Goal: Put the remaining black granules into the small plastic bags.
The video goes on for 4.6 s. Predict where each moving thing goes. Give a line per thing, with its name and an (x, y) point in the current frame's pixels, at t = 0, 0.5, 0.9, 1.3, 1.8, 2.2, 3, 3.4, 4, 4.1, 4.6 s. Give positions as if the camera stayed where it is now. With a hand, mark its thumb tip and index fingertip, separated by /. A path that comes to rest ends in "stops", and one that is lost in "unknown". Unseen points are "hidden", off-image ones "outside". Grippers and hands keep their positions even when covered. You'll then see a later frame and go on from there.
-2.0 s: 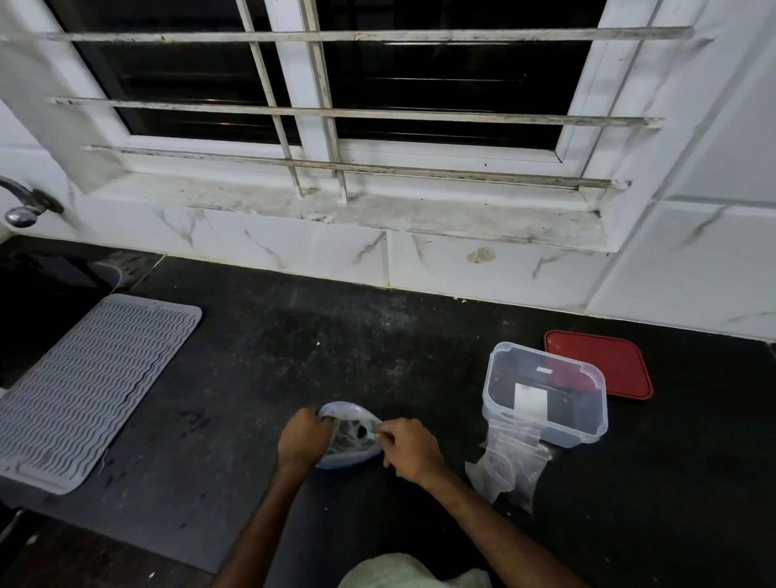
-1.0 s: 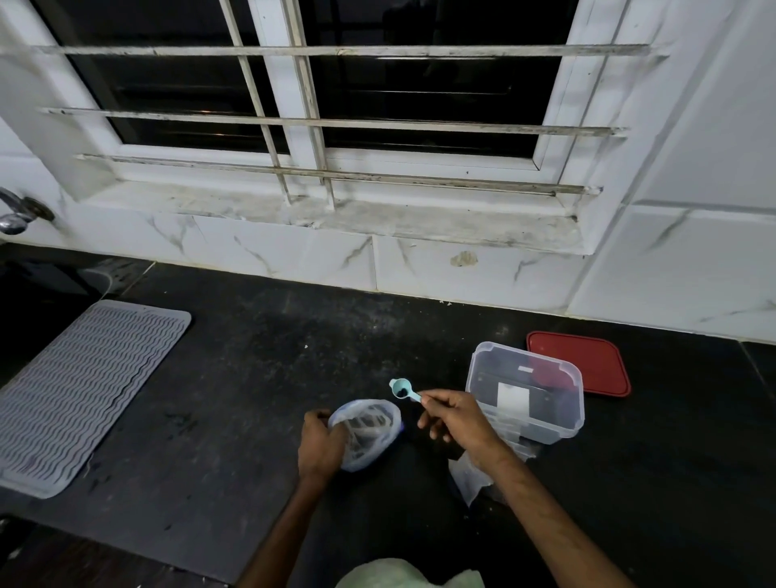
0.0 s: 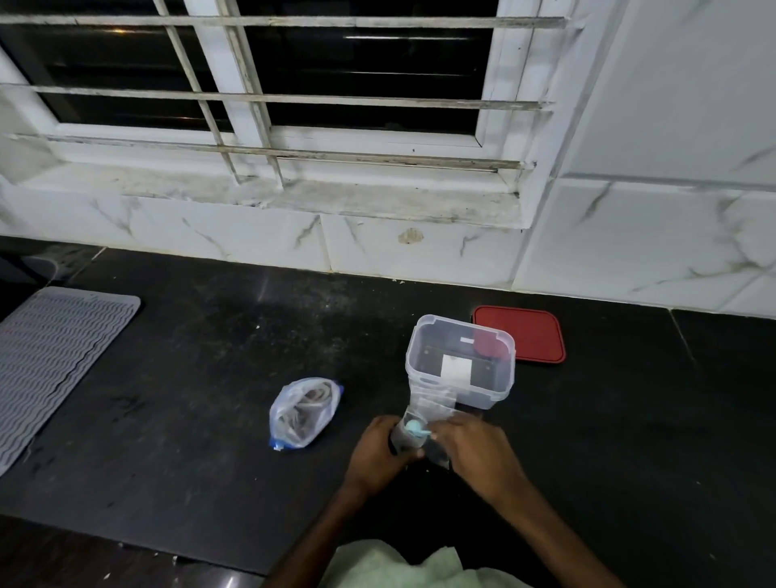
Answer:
small teal measuring spoon: (422, 430) (457, 395) (532, 404) hidden hidden hidden (524, 395) stops
small clear plastic bag: (411, 436) (412, 417) (414, 386) (433, 372) (443, 377) (441, 382) (435, 383) (435, 384) (441, 367) (444, 363) (427, 357)
left hand: (424, 458)/(408, 429) (425, 434)/(413, 407) (437, 398)/(421, 381) (461, 381)/(435, 363) (433, 367)/(434, 366) (423, 364)/(424, 369) (422, 368)/(425, 368) (422, 367)/(424, 367) (434, 373)/(437, 379) (433, 376)/(435, 378) (397, 368)/(398, 360)
right hand: (430, 437)/(420, 422) (471, 409)/(467, 407) (540, 415)/(537, 422) (513, 389)/(520, 389) (462, 366)/(460, 366) (461, 374)/(465, 376) (436, 374)/(437, 371) (445, 365)/(447, 366) (444, 344)/(443, 341) (443, 337)/(442, 334) (435, 359)/(435, 362)

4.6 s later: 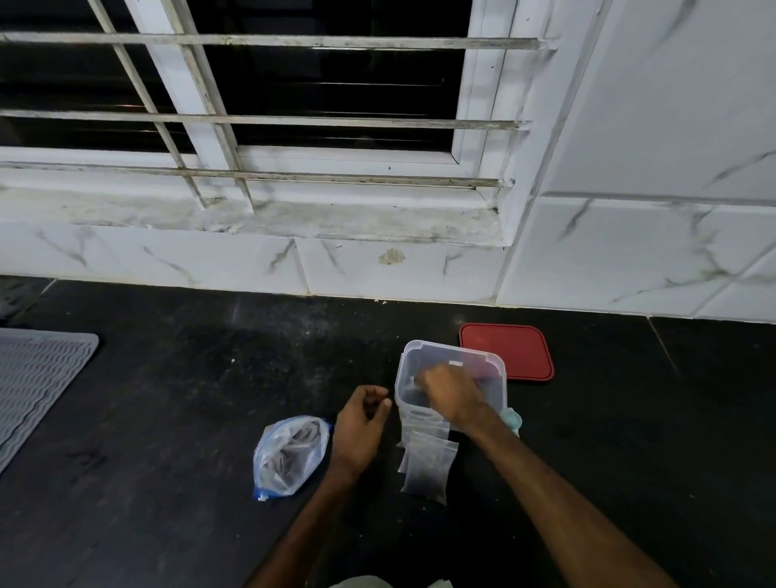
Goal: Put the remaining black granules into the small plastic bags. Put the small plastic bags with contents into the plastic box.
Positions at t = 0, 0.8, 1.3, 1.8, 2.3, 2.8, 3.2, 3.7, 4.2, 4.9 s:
small clear plastic bag: (429, 467) (430, 468) (441, 441) (453, 396) (467, 386) (467, 386) (467, 386) (467, 386) (467, 386) hidden
small clear plastic bag: hidden hidden (428, 456) (428, 456) (428, 456) (431, 453) (456, 408) (423, 389) stops
small clear plastic bag: hidden hidden hidden hidden hidden (424, 430) (424, 430) (424, 430) (429, 434) (454, 387)
left hand: (386, 403)/(387, 394) (404, 405)/(407, 392) (415, 401)/(408, 401) (415, 401)/(408, 398) (416, 399)/(406, 366) (410, 443)/(405, 445) (422, 403)/(421, 400) (404, 424)/(396, 407) (411, 433)/(416, 423) (429, 407)/(422, 369)
right hand: (425, 388)/(425, 390) (444, 448)/(448, 443) (464, 431)/(459, 433) (476, 388)/(473, 395) (451, 403)/(450, 412) (432, 450)/(439, 453) (463, 398)/(457, 397) (432, 387)/(422, 384) (428, 429)/(425, 403) (452, 400)/(451, 394)

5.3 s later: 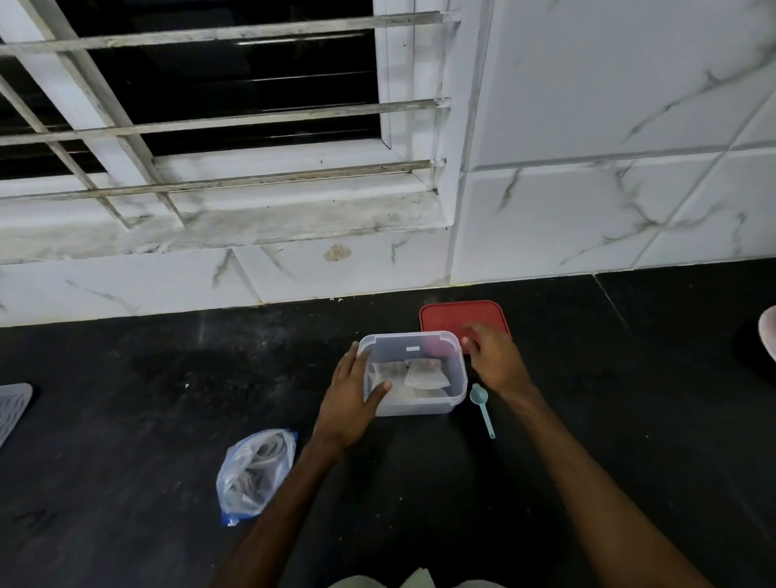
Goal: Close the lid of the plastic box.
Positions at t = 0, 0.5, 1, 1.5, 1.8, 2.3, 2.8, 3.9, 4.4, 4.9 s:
red plastic lid: (463, 324) (465, 322) (499, 279) (408, 369) (406, 369) (412, 370) (413, 374) (409, 359) (405, 361) (411, 358)
left hand: (388, 380)/(368, 342) (386, 378)/(362, 342) (381, 361)/(374, 338) (374, 363)/(355, 343) (374, 366)/(350, 334) (377, 344)/(375, 331) (398, 345)/(391, 319) (404, 345)/(395, 312) (398, 350)/(385, 320) (407, 348)/(384, 315)
right hand: (468, 339)/(465, 326) (467, 354)/(462, 330) (513, 259)/(496, 233) (393, 334)/(386, 329) (396, 331)/(400, 333) (414, 328)/(433, 335) (419, 331)/(434, 324) (409, 334)/(414, 308) (403, 346)/(403, 316) (467, 409)/(477, 382)

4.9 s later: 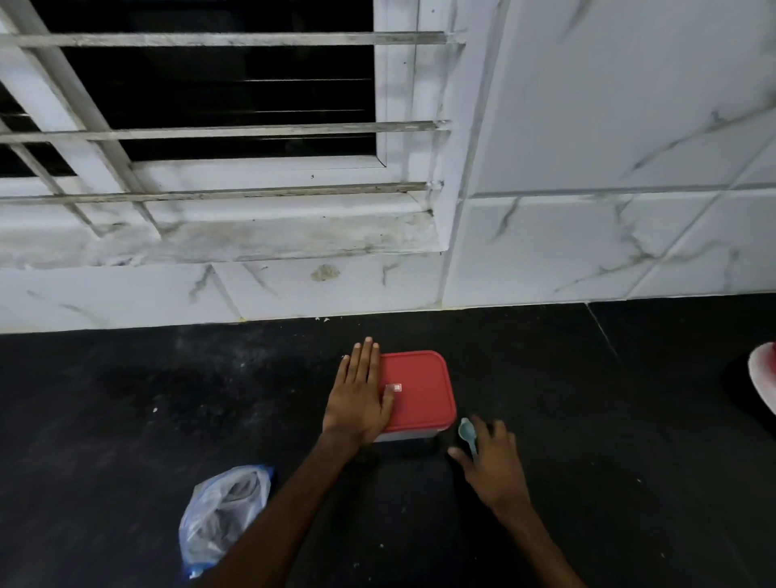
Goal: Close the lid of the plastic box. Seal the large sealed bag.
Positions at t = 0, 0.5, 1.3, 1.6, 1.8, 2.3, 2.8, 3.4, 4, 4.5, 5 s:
large clear zip bag with blue seal: (224, 515) (224, 515) (224, 515) (224, 515) (224, 515) (227, 517) (238, 452) (242, 432) (226, 430) (231, 427) (215, 461)
small teal measuring spoon: (469, 438) (466, 369) (429, 378) (413, 381) stops
left hand: (395, 383)/(371, 344) (393, 384)/(371, 342) (390, 382)/(372, 344) (357, 377)/(340, 338) (243, 423)/(235, 402) (202, 527)/(181, 528) (189, 480)/(183, 483) (190, 480)/(189, 476) (180, 468)/(159, 454) (202, 429)/(222, 422) (189, 434)/(191, 409)
right hand: (455, 447)/(467, 417) (467, 367)/(469, 347) (398, 376)/(409, 343) (393, 372)/(412, 332) (321, 411)/(320, 406) (251, 490)/(254, 478) (283, 418)/(278, 408) (299, 411)/(290, 410) (285, 454)/(266, 451) (287, 454)/(282, 465) (247, 400)/(243, 401)

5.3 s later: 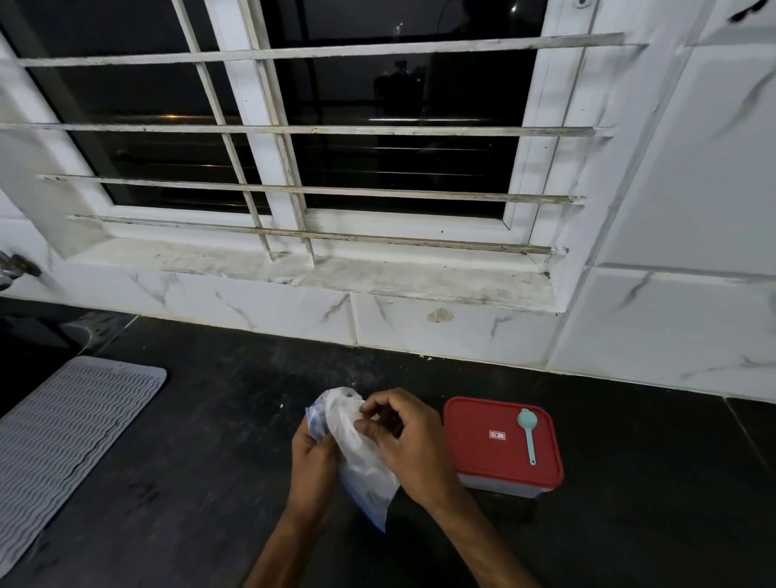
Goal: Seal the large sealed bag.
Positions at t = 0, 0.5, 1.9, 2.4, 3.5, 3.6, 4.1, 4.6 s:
large clear zip bag with blue seal: (355, 456) (337, 442) (352, 374) (370, 383) (371, 436) (366, 430) (365, 432) (360, 398)
left hand: (333, 422)/(342, 410) (320, 417)/(325, 408) (313, 393)/(323, 404) (312, 380)/(315, 375) (367, 369)/(361, 365) (365, 369)/(359, 364) (353, 372)/(345, 384) (318, 382)/(320, 359)
right hand: (357, 422)/(363, 409) (391, 404)/(387, 402) (402, 405)/(414, 410) (436, 358)/(442, 343) (364, 360)/(362, 347) (364, 361)/(360, 353) (384, 350)/(380, 358) (397, 350)/(400, 347)

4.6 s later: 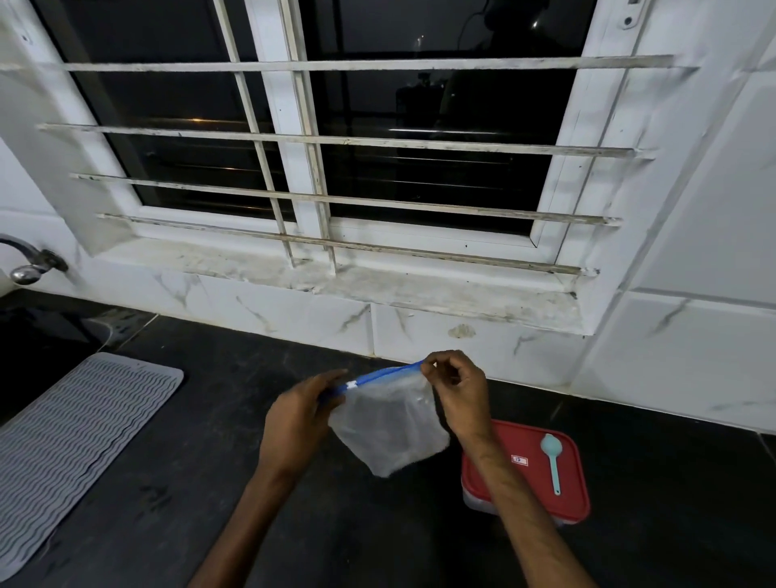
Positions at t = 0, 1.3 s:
large clear zip bag with blue seal: (388, 418) (390, 442)
left hand: (341, 397)/(344, 373) (385, 472)/(382, 452)
right hand: (422, 368)/(426, 365) (388, 475)/(400, 442)

